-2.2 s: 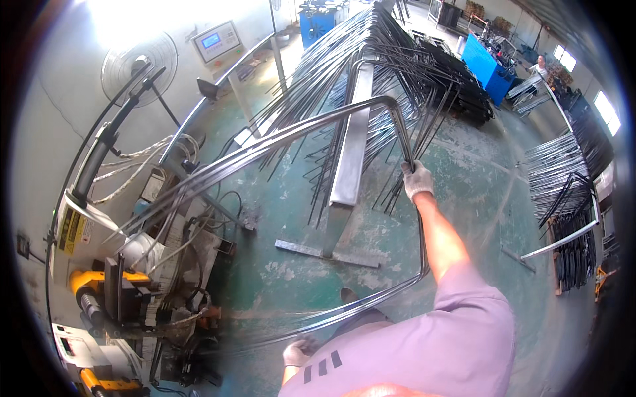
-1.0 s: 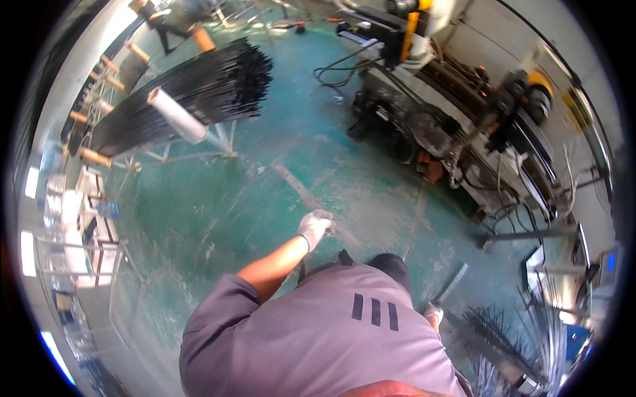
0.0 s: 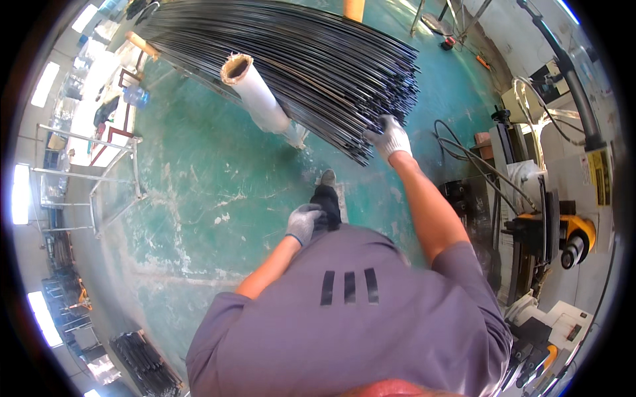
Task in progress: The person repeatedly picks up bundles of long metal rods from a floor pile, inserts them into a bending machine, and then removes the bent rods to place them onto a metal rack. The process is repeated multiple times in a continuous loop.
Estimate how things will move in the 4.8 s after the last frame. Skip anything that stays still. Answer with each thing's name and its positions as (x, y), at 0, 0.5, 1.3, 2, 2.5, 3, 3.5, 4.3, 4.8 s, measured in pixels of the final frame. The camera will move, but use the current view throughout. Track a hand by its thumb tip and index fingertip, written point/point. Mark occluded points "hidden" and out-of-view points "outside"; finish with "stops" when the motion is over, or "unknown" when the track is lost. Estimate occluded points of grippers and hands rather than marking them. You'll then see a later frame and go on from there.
bundle of long metal rods: hidden hidden (258, 55) (276, 72) (307, 116) (413, 170) (512, 242) (542, 243) (541, 268)
left hand: (317, 210)/(318, 204) (257, 133)/(258, 129) (282, 127)/(284, 125) (292, 88)/(298, 90) (303, 93)/(306, 97) (368, 37)/(378, 41) (545, 124)/(545, 127) (536, 123)/(537, 131) (526, 109)/(528, 120)
right hand: (368, 133)/(383, 119) (319, 98)/(333, 87) (318, 80)/(323, 85) (394, 156)/(408, 156) (422, 225)/(427, 229) (453, 309)/(456, 307) (480, 320)/(482, 314) (536, 310)/(533, 307) (532, 332)/(525, 329)

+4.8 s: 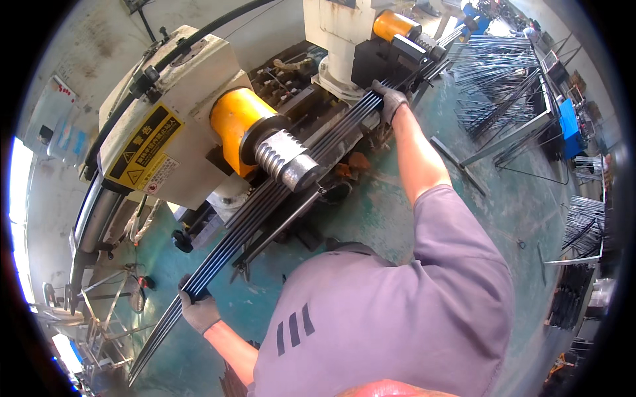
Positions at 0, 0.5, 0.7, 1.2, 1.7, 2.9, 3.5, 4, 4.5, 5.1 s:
bundle of long metal rods: (314, 154) (317, 155) (318, 154) (294, 187) (308, 177) (184, 278) (260, 207) (338, 160) stops
left hand: (177, 290)/(182, 277) (193, 264)/(197, 254) (192, 267)/(196, 255) (187, 275)/(190, 265) (202, 262)/(214, 245) (131, 361)/(134, 350) (149, 367)/(149, 355) (267, 293)/(266, 289) (262, 268)/(260, 267) (323, 216)/(319, 218)
right hand: (375, 80)/(373, 89) (342, 112)/(339, 115) (350, 104)/(347, 108) (363, 93)/(360, 98) (370, 92)/(363, 94) (384, 229)/(385, 221) (368, 224)/(371, 228) (375, 210)/(377, 215) (396, 195)/(397, 200) (389, 156)/(390, 159)

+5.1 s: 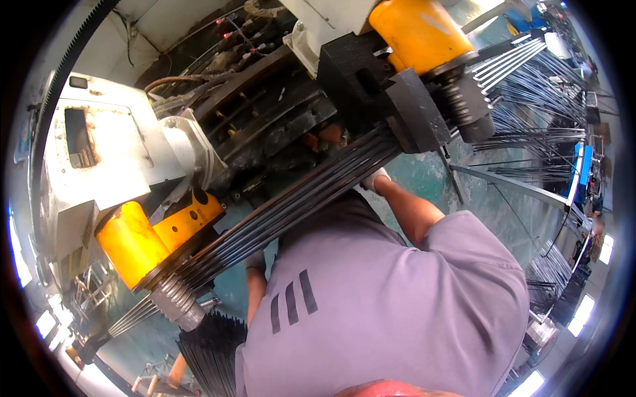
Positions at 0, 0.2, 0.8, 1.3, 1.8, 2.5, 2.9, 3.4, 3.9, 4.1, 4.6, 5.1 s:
bundle of long metal rods: (288, 206) (288, 206) (288, 206) (255, 152) (257, 142) (263, 156) (258, 157) (256, 159) (255, 157) (254, 157) (265, 154) (262, 161)
left hand: (257, 233)/(256, 229) (244, 233)/(242, 229) (228, 259)/(231, 255) (156, 285)/(154, 277) (119, 329)/(110, 328) unknown
right hand: (354, 172)/(355, 173) (360, 193)/(364, 198) (354, 164)/(341, 150) (329, 123)/(318, 125) (318, 124)/(312, 124) (308, 129)/(303, 129) (307, 131)/(302, 125) (307, 128)/(303, 124) (307, 129)/(302, 125) (305, 129)/(300, 125) (303, 131)/(294, 128) (306, 138)/(301, 137)

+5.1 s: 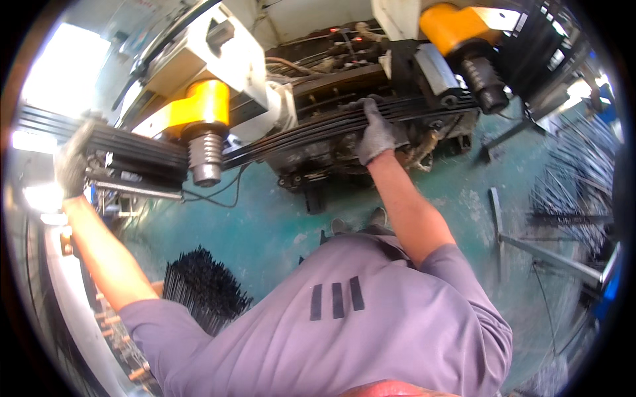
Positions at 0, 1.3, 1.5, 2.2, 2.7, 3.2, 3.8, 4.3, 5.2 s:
bundle of long metal rods: (333, 125) (438, 220) (514, 277) (589, 288) hidden hidden hidden hidden hidden
left hand: (87, 127)/(96, 119) (145, 285)/(140, 270) (215, 303)/(226, 293) (482, 272)/(481, 267) (506, 273)/(501, 265) (494, 288)/(491, 281) (368, 340)/(365, 336) (294, 349)/(293, 345) (245, 360)/(245, 358)
right hand: (369, 101)/(366, 100) (452, 200)/(453, 195) (524, 247)/(525, 245) (592, 281)/(590, 283) unknown

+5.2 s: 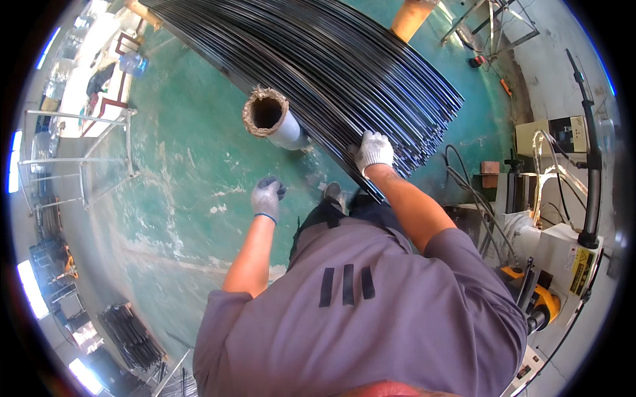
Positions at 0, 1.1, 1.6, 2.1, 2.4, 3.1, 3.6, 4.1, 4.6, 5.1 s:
bundle of long metal rods: hidden (281, 76) (313, 100) (322, 167) (357, 207) (464, 266) (483, 278) (480, 288) (486, 297) (488, 298)
left hand: (279, 182)/(280, 177) (333, 171)/(335, 167) (333, 119)/(343, 122) (338, 134)/(339, 140) (382, 146)/(386, 151) (544, 252)/(545, 251) (550, 200)/(551, 205) (544, 200)/(544, 205) (543, 214)/(541, 221) (541, 218)/(538, 223)
right hand: (353, 148)/(369, 140) (361, 131)/(360, 138) (438, 244)/(444, 240) (427, 290)/(430, 292) (432, 329)/(433, 329) (455, 352)/(458, 346) (472, 373)/(473, 370) (477, 371)/(478, 369) (488, 362)/(482, 362) (498, 347)/(493, 344)

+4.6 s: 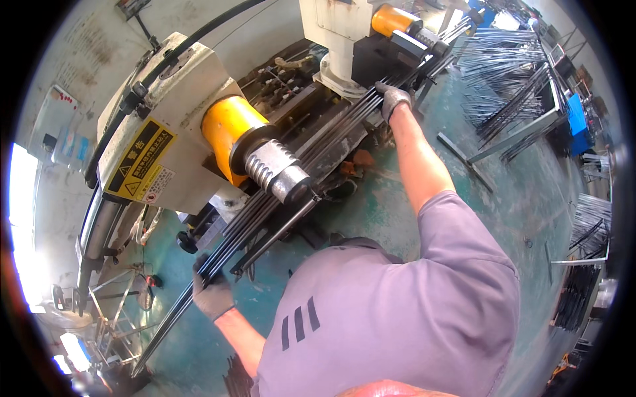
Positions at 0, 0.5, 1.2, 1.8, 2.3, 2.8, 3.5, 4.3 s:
bundle of long metal rods: (312, 157) (311, 153) (278, 197) (277, 193) (281, 197) (256, 219) (297, 208) (315, 172)
left hand: (190, 273)/(194, 261) (194, 264)/(199, 254) (205, 265)/(210, 254) (199, 268)/(205, 254) (161, 336)/(160, 325) (140, 359)/(140, 351) (152, 363)/(152, 351) (291, 281)/(293, 277)
right hand: (377, 82)/(382, 86) (350, 102)/(352, 108) (387, 73)/(383, 77) (364, 100)/(357, 105) (407, 81)/(406, 83) (374, 219)/(373, 224) (350, 226)/(354, 229) (399, 189)/(400, 193)

